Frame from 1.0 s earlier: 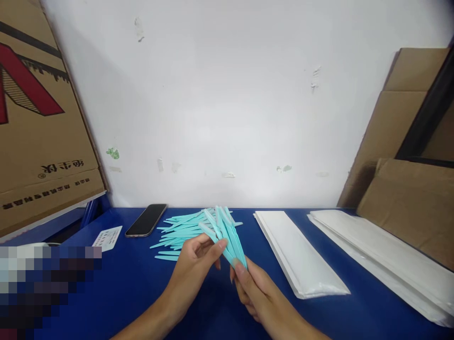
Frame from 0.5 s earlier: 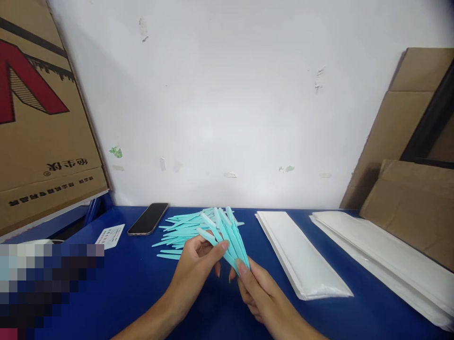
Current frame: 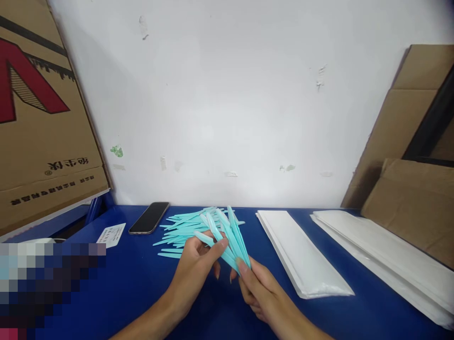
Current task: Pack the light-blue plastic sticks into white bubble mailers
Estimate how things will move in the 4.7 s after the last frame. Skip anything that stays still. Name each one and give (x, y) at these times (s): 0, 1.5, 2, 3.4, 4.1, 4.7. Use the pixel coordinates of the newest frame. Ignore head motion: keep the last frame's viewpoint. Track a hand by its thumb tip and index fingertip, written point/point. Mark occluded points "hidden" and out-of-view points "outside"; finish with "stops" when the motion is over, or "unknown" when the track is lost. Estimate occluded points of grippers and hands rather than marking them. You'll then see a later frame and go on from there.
bundle of light-blue plastic sticks: (229, 241) (227, 246) (224, 249) (233, 242) (233, 241) (237, 239)
light-blue plastic stick: (174, 255) (174, 255) (174, 255) (194, 257) (196, 252) (212, 239)
left hand: (232, 238)/(228, 248) (233, 238)/(225, 250) (231, 238)/(230, 247) (206, 250)/(214, 244) (200, 244)/(203, 246) (216, 228)/(203, 206)

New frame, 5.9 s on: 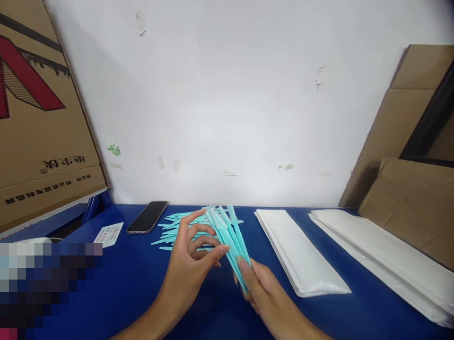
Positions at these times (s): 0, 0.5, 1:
bundle of light-blue plastic sticks: (233, 244) (212, 271) (199, 266)
left hand: (227, 242)/(204, 211) (226, 240)/(216, 284) (229, 251)/(208, 276)
right hand: (239, 258)/(237, 285) (218, 302)/(224, 323) (229, 286)/(220, 289)

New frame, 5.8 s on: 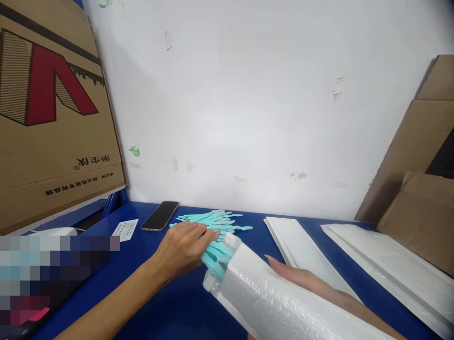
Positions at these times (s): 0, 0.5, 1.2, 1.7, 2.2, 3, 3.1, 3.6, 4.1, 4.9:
bundle of light-blue plastic sticks: (216, 256) (221, 267) (226, 265) (225, 257) (258, 212) hidden hidden hidden hidden hidden
white bubble mailer: (284, 307) (271, 320) (260, 322) (257, 314) (281, 292) (263, 292) (262, 292) (259, 296) (240, 299) (238, 304)
left hand: (216, 234)/(206, 245) (217, 247)/(234, 247) (209, 247)/(226, 242) (203, 247)/(227, 238) (208, 233)/(223, 212) (264, 292)/(266, 284) (261, 288)/(260, 287) (249, 267)/(251, 272) (234, 242)/(229, 228) (231, 239)/(227, 237)
right hand: (265, 254)/(242, 311) (261, 273)/(233, 295) (258, 316)/(238, 302) (255, 301)/(237, 291) (276, 243)/(255, 244) (271, 237)/(257, 228) (276, 228)/(265, 223) (276, 227)/(272, 233) (269, 238)/(261, 232) (262, 249)/(259, 246)

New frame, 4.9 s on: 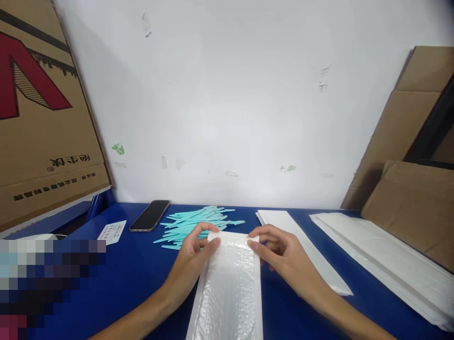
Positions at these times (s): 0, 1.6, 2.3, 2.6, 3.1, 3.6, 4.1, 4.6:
white bubble mailer: (228, 298) hidden hidden (311, 250) stops
bundle of light-blue plastic sticks: hidden hidden (196, 241) (196, 241) (196, 241) (200, 239) (201, 243) (203, 260)
left hand: (221, 235)/(217, 233) (218, 236)/(237, 248) (220, 237)/(237, 253) (222, 239)/(235, 257) (192, 252)/(205, 230) (188, 248)/(197, 236) (189, 252)/(198, 249) (200, 256)/(200, 257)

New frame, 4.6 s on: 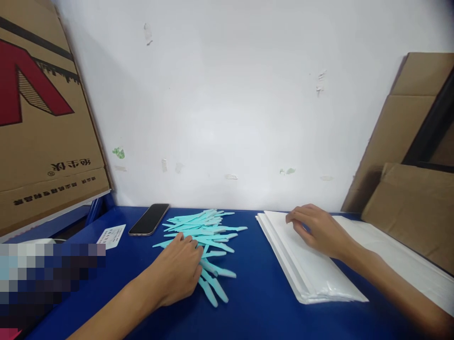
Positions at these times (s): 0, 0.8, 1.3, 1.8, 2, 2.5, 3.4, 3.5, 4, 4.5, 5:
bundle of light-blue plastic sticks: (201, 265) (217, 246) (219, 248) (222, 248) (221, 249) (198, 232) (196, 232) (197, 232) (202, 234) (208, 237) (208, 237)
light-blue plastic stick: hidden hidden hidden hidden hidden (223, 239) (230, 296) (235, 296) (260, 314) (261, 303) (244, 266)
light-blue plastic stick: (201, 282) (207, 267) stops
left hand: (199, 261)/(199, 262) (223, 255)/(220, 270) (228, 246)/(237, 255) (228, 246)/(237, 258) (225, 244)/(235, 255) (207, 223)/(212, 231) (204, 222)/(209, 231) (205, 223)/(210, 231) (209, 225)/(215, 238) (215, 233)/(219, 242) (216, 233)/(216, 248)
right hand: (295, 222)/(288, 225) (296, 221)/(288, 223) (244, 237)/(238, 206) (231, 229)/(232, 221) (233, 231)/(235, 228) (233, 232)/(229, 237) (232, 276)/(231, 277) (234, 278)/(235, 280) (245, 281)/(255, 293) (240, 292)/(246, 291) (238, 256)/(232, 248)

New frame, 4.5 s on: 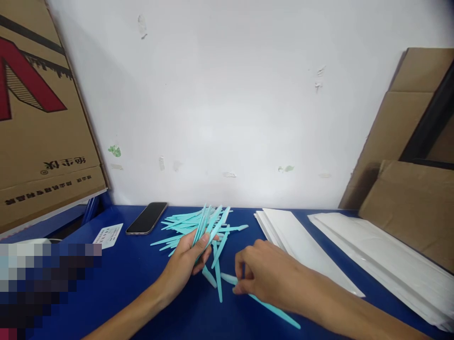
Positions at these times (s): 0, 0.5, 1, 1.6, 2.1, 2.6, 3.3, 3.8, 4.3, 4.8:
bundle of light-blue plastic sticks: (206, 235) (206, 235) (209, 243) (193, 221) (202, 236) (200, 235) (198, 226) (190, 229) (206, 250) (207, 253)
light-blue plastic stick: (260, 300) (243, 264) (217, 248) hidden hidden hidden hidden hidden hidden hidden
pair of light-blue plastic sticks: (218, 263) (218, 263) (218, 263) (219, 264) (231, 281) (239, 276) (251, 260) (218, 264) (219, 277) (215, 276)
left hand: (213, 231)/(217, 240) (214, 231)/(214, 246) (218, 235)/(218, 255) (201, 223)/(198, 233) (202, 240)/(207, 240) (196, 243)/(200, 231) (192, 229)/(199, 220) (201, 221)/(200, 235) (216, 235)/(220, 236) (216, 234)/(222, 256)
right hand: (238, 289)/(244, 288) (236, 254)/(231, 246) (222, 240)/(226, 234) (213, 315)/(207, 269) (220, 336)/(229, 303) (251, 312)/(253, 313) (270, 284)/(264, 286) (221, 264)/(227, 288) (208, 270)/(206, 290) (225, 251)/(232, 276)

